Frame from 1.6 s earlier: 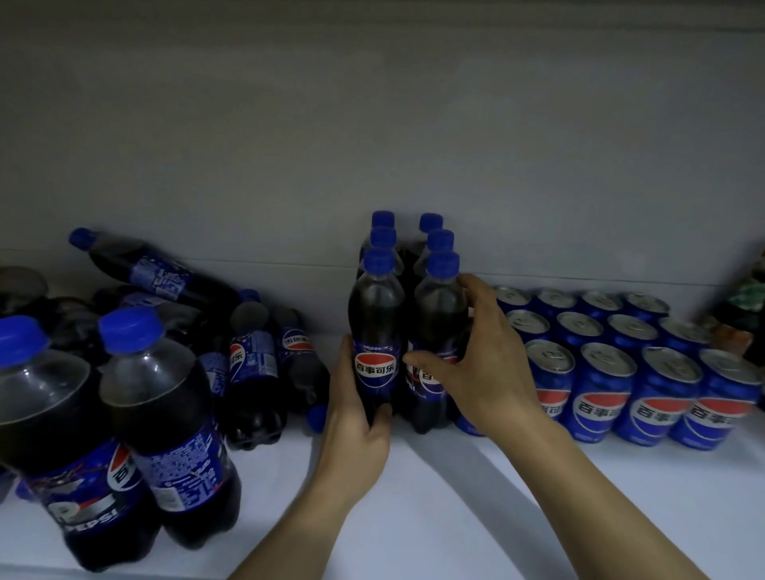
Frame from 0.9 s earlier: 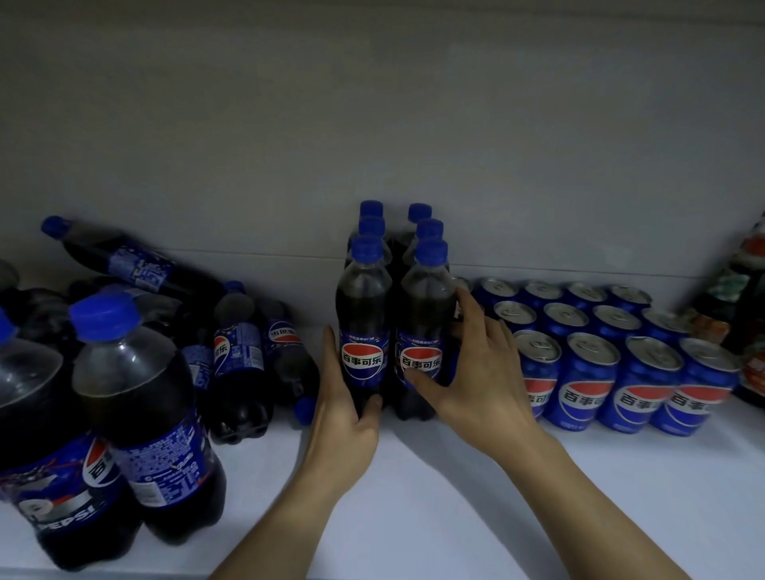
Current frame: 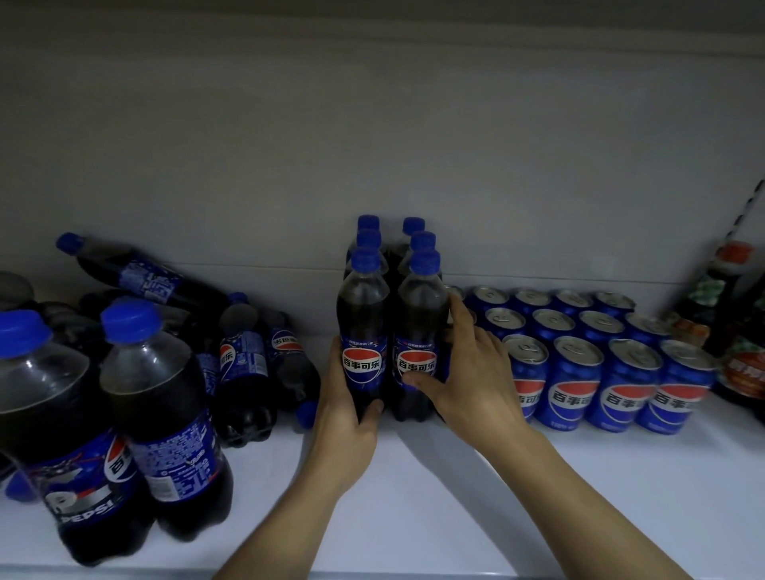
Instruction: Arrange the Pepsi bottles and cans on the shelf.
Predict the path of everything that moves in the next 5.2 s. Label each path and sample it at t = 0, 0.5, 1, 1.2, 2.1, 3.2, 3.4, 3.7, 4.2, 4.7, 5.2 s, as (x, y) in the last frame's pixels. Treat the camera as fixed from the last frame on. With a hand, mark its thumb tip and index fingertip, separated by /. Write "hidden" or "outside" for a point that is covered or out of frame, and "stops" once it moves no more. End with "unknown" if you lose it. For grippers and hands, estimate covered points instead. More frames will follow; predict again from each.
Pepsi bottle with blue cap: (290, 358) (290, 358) (290, 358) (284, 359) (295, 366) (305, 298) (300, 295) (290, 291) (283, 280) (252, 265) (252, 265)
Pepsi bottle with blue cap: (243, 368) (243, 368) (243, 368) (243, 368) (243, 368) (243, 368) (243, 368) (243, 368) (243, 368) (243, 368) (263, 375)
left hand: (377, 406)/(351, 339) (382, 396)/(339, 333) (282, 427)/(260, 363) (277, 440)/(269, 381) (329, 399)/(280, 358) (309, 339)/(330, 337) (308, 333)/(328, 334) (317, 337)/(317, 322) (324, 330)/(323, 322) (312, 354)/(318, 339) (303, 422)/(323, 399)
right hand: (402, 372)/(452, 288) (405, 395)/(443, 351) (297, 416)/(310, 374) (286, 416)/(297, 373) (252, 307)/(277, 284) (296, 242)/(327, 210) (299, 250)/(323, 223) (300, 248)/(321, 221) (301, 243)/(324, 220) (252, 257)/(258, 244) (238, 372)/(292, 334)

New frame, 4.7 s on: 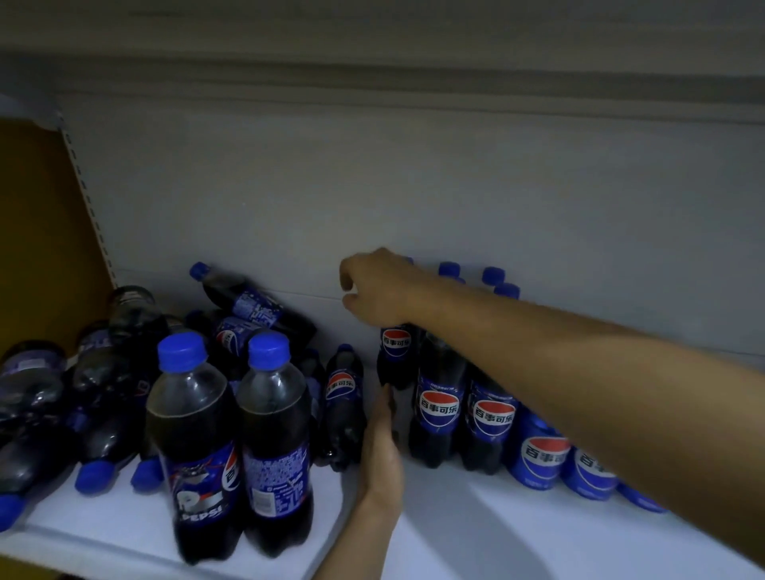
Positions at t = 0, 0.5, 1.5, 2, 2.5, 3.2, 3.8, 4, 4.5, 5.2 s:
Pepsi bottle with blue cap: (343, 401) (342, 408) (361, 385) (388, 372) (393, 348) (395, 347) (388, 354) stops
Pepsi bottle with blue cap: (312, 395) (312, 395) (312, 395) (312, 395) (312, 395) (312, 395) (312, 395) (312, 395) (336, 430) (336, 412)
left hand: (390, 392)/(393, 377) (378, 458)/(400, 438) (397, 436)/(350, 410) (392, 429)/(372, 402) (394, 405)/(392, 379) (392, 413)/(388, 379) (397, 419)/(394, 388) (363, 441)/(377, 414) (217, 501)/(112, 441) (311, 522)/(148, 438)
right hand: (348, 296)/(352, 283) (318, 399)/(364, 366) (329, 321)/(354, 311) (376, 313)/(389, 283) (386, 301)/(397, 282) (377, 280)/(392, 262) (443, 350)/(442, 323) (417, 411)/(419, 386) (335, 433)/(336, 405) (311, 439)/(359, 393)

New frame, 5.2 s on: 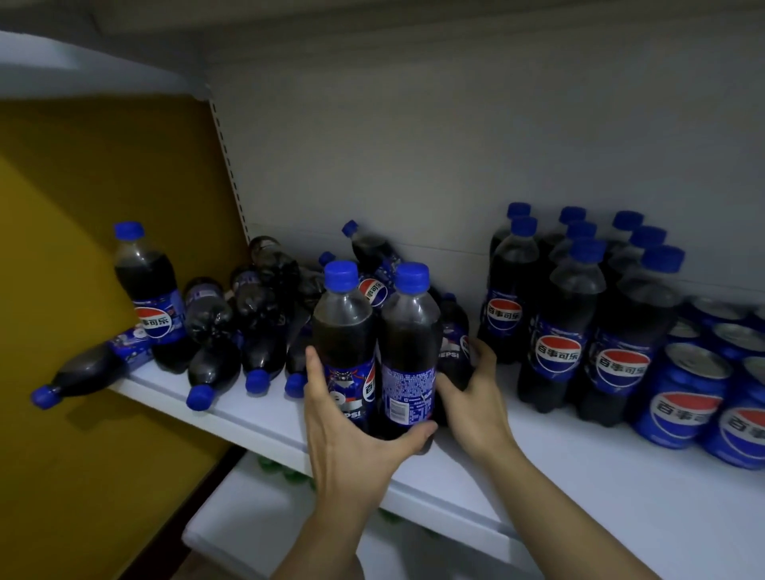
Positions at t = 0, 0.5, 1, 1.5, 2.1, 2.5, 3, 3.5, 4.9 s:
Pepsi bottle with blue cap: (451, 349) (453, 357) (454, 338) (470, 319) (526, 375) (536, 388) (509, 363) (503, 324) (506, 321)
left hand: (437, 435)/(311, 346) (426, 426)/(313, 332) (422, 433)/(317, 337) (399, 413)/(309, 342) (549, 401)/(518, 326) (550, 386)/(526, 313) (515, 358)/(479, 301) (503, 380)/(476, 322) (448, 361)/(452, 312)
right hand: (427, 370)/(470, 336) (435, 378)/(473, 337) (446, 382)/(475, 330) (446, 380)/(504, 323) (485, 427)/(553, 359) (535, 304)/(523, 265) (493, 284)/(488, 273) (491, 264)/(493, 256) (409, 260)/(402, 249)

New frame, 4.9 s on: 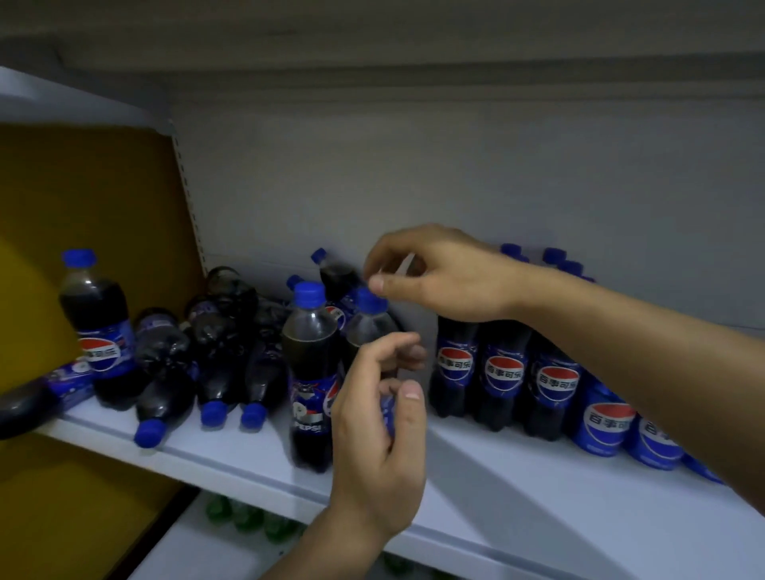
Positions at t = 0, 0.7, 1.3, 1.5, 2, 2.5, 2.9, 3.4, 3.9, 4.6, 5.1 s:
Pepsi bottle with blue cap: (372, 365) (415, 325) (400, 298) (411, 292) (419, 299) (423, 254) stops
Pepsi bottle with blue cap: (312, 378) (312, 378) (312, 378) (312, 378) (312, 378) (312, 378) (311, 377) (314, 371) (387, 296) (417, 317) (416, 319)
left hand: (404, 375)/(407, 332) (450, 391)/(402, 345) (404, 350)/(373, 328) (401, 362)/(380, 337) (415, 365)/(416, 342) (412, 370)/(417, 346) (415, 372)/(425, 351) (353, 400)/(288, 351) (401, 365)/(367, 317) (419, 371)/(407, 332) (419, 370)/(404, 335)
right hand: (369, 287)/(362, 278) (375, 240)/(401, 247) (392, 238)/(405, 232) (397, 244)/(418, 235) (406, 255)/(423, 240) (391, 234)/(397, 219) (301, 305)/(293, 289) (300, 308)/(302, 300) (370, 217)/(392, 223) (406, 266)/(430, 265) (406, 253)/(415, 256)

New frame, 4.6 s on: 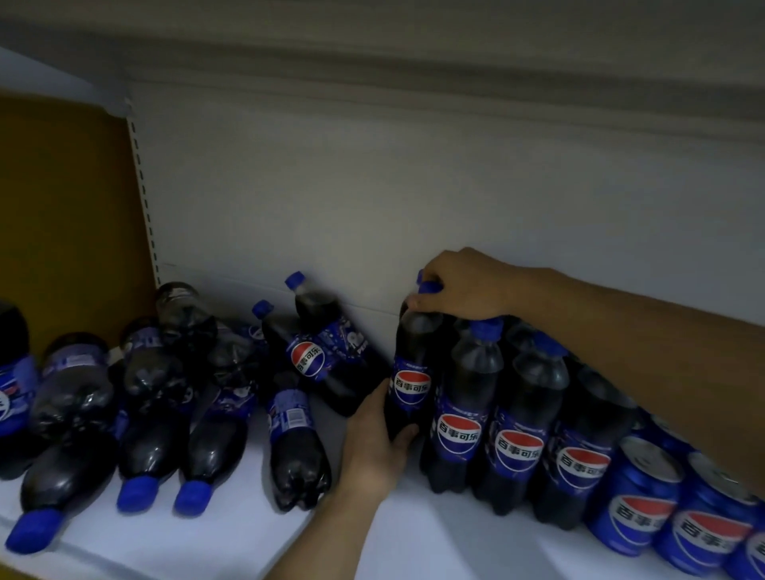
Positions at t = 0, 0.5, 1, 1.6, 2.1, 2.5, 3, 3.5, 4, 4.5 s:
Pepsi bottle with blue cap: (295, 440) (295, 440) (295, 440) (295, 440) (295, 440) (295, 440) (289, 461) (315, 438) (343, 408) (382, 401)
left hand: (412, 428)/(400, 379) (412, 426)/(395, 381) (414, 429)/(391, 372) (427, 425)/(405, 368) (410, 446)/(379, 395) (416, 506)/(419, 479) (255, 521)/(252, 486) (323, 425)/(316, 409) (333, 461)/(320, 409) (361, 479)/(366, 413)
right hand: (407, 305)/(436, 305) (409, 290)/(418, 292) (468, 219)/(456, 248) (621, 378)/(629, 354) (576, 518)/(601, 493) (504, 543)/(526, 517) (264, 456)/(313, 419) (316, 481)/(330, 418) (325, 474)/(341, 409) (425, 524)/(415, 527)

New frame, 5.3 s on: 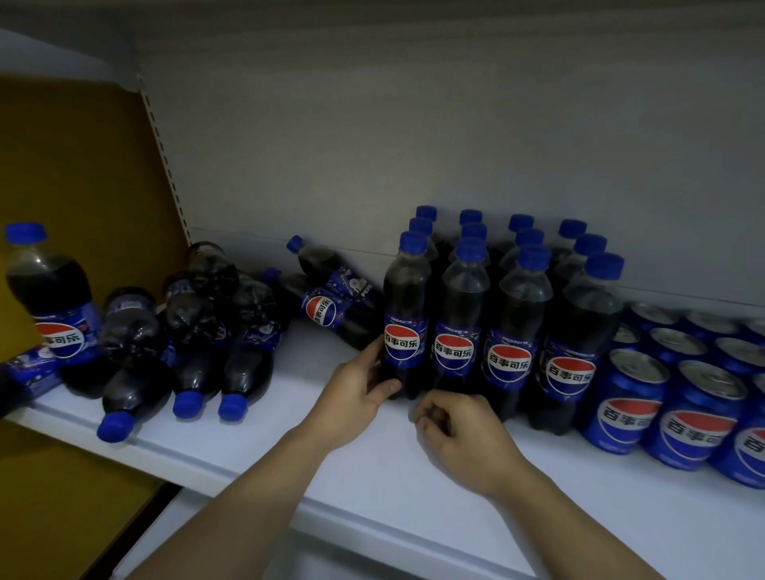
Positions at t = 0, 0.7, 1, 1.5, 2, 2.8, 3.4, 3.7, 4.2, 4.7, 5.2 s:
Pepsi bottle with blue cap: (319, 310) (319, 310) (319, 310) (319, 310) (319, 310) (319, 310) (335, 292) (355, 298) (363, 293) (363, 293) hidden
Pepsi bottle with blue cap: (342, 281) (342, 281) (342, 281) (342, 281) (342, 281) (342, 281) (342, 281) (342, 281) (331, 275) (300, 227) (312, 298)
left hand: (391, 386)/(390, 334) (397, 384)/(393, 333) (403, 387)/(393, 328) (395, 386)/(394, 343) (384, 383)/(389, 337) (349, 341)/(341, 328) (364, 312)/(337, 282) (373, 332)/(358, 284) (339, 256)/(324, 279) (323, 230)/(287, 199) (357, 334)/(320, 263)
right hand: (426, 421)/(417, 424) (426, 422)/(420, 425) (422, 425)/(421, 425) (418, 430)/(420, 425) (415, 432)/(420, 430) (416, 431)/(425, 428) (416, 436)/(419, 422) (414, 430)/(419, 419) (417, 421)/(425, 419) (421, 422)/(429, 422) (291, 226)/(326, 236)

